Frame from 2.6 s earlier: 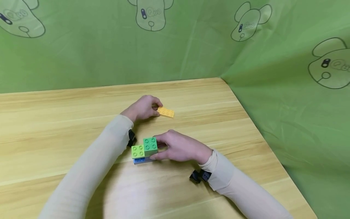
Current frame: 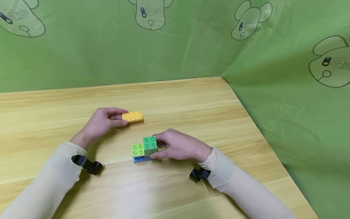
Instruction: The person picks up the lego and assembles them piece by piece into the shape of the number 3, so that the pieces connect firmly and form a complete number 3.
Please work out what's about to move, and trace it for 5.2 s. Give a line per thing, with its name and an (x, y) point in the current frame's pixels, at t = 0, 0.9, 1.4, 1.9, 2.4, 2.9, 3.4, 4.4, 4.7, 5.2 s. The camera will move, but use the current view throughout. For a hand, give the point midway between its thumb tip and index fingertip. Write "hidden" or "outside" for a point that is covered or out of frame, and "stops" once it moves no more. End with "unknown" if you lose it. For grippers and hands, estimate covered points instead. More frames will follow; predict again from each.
yellow flat lego plate: (132, 116) (127, 121) (124, 123) (123, 124) (126, 125) (123, 121) (123, 124) (127, 131) (130, 134) (136, 137)
left hand: (137, 117) (132, 122) (129, 124) (129, 126) (130, 126) (127, 123) (128, 125) (130, 132) (132, 135) (138, 138)

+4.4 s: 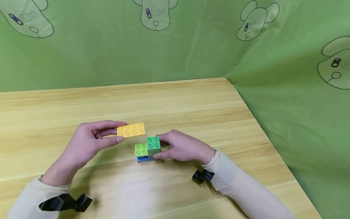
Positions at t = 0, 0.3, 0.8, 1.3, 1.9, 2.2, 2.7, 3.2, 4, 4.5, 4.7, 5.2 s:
yellow flat lego plate: (131, 130) (134, 133) (139, 136) (143, 139) (145, 140) (145, 140) (146, 141) (146, 142) (146, 143) (146, 142) (146, 137) (145, 110)
green and blue lego stack: (148, 149) (148, 150) (148, 150) (148, 152) (148, 152) (148, 152) (148, 153) (148, 154) (148, 154) (147, 154) (147, 151) (150, 132)
left hand: (134, 131) (136, 134) (141, 137) (145, 140) (147, 141) (148, 142) (149, 143) (149, 143) (149, 144) (147, 150) (148, 148) (148, 128)
right hand: (161, 153) (161, 152) (159, 151) (159, 151) (159, 151) (160, 151) (160, 151) (160, 142) (160, 143) (160, 142) (161, 138) (162, 111)

